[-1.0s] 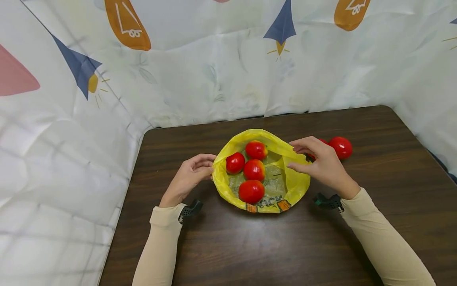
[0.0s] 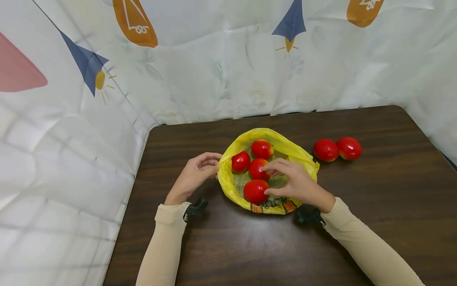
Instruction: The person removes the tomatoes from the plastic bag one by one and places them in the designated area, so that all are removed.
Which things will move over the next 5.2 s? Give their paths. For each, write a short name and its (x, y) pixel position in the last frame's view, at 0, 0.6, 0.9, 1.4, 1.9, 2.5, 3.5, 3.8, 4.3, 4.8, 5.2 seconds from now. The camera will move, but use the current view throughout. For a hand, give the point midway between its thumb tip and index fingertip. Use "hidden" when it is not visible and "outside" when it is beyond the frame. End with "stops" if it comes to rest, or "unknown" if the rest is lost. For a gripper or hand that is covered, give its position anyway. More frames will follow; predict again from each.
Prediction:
red tomato: (256, 191) (256, 191) (256, 191) (254, 194) (255, 193) (256, 191) (264, 181) (269, 178) (280, 171) (293, 164) (305, 159)
right hand: (257, 184) (253, 191) (252, 192) (251, 197) (252, 198) (253, 194) (263, 184) (267, 181) (280, 172) (295, 165) (306, 162)

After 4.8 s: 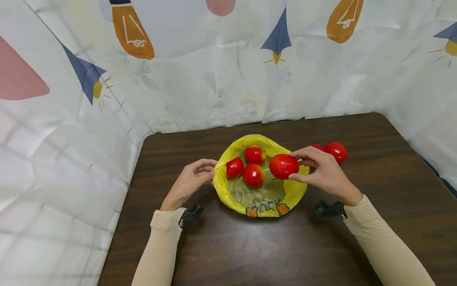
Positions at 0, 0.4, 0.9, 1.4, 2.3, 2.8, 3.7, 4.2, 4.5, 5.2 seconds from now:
red tomato: (283, 166) (294, 161) (309, 159) (322, 160) (324, 172) (322, 173) (317, 173) stops
right hand: (285, 168) (295, 164) (312, 162) (325, 164) (325, 176) (323, 177) (327, 174) (323, 169) (316, 165) (294, 159)

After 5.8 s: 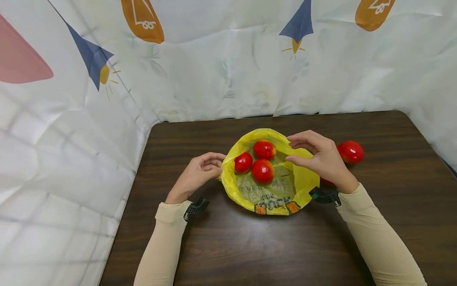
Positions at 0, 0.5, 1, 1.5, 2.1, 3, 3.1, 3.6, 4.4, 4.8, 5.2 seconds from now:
right hand: (283, 151) (266, 160) (258, 165) (258, 167) (257, 169) (257, 173) (257, 174) (257, 176) (258, 171) (262, 168) (266, 165)

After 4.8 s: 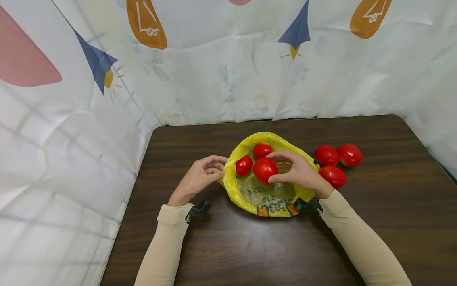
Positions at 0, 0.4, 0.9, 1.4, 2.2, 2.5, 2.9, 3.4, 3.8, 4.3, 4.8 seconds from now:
red tomato: (266, 170) (269, 167) (278, 164) (292, 160) (318, 157) (326, 156) (335, 158) (346, 161) (350, 164) (357, 167) (364, 169)
right hand: (262, 169) (266, 166) (276, 162) (290, 158) (317, 155) (325, 154) (335, 156) (346, 159) (351, 163) (358, 166) (365, 168)

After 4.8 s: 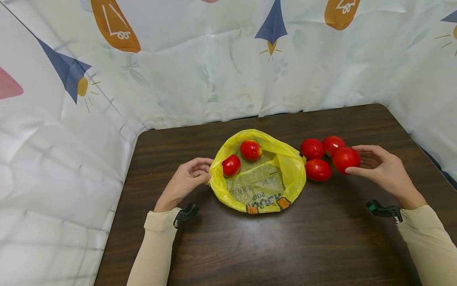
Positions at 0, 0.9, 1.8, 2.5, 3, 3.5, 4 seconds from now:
red tomato: (346, 160) (345, 167) (341, 170) stops
right hand: (348, 160) (344, 168) (350, 165) (333, 157) (314, 150) (290, 147) (269, 147)

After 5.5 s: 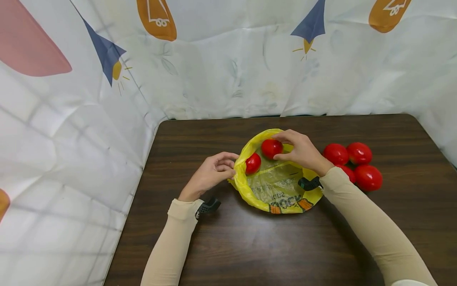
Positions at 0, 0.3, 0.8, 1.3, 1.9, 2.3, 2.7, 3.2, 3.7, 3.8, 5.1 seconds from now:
red tomato: (272, 149) (270, 150) (269, 151) (268, 152) (270, 152) (273, 152) (278, 152) (290, 150) (305, 147) (309, 146) (352, 142)
right hand: (267, 149) (265, 151) (264, 153) (263, 153) (266, 153) (269, 152) (276, 152) (288, 150) (304, 147) (309, 146) (354, 142)

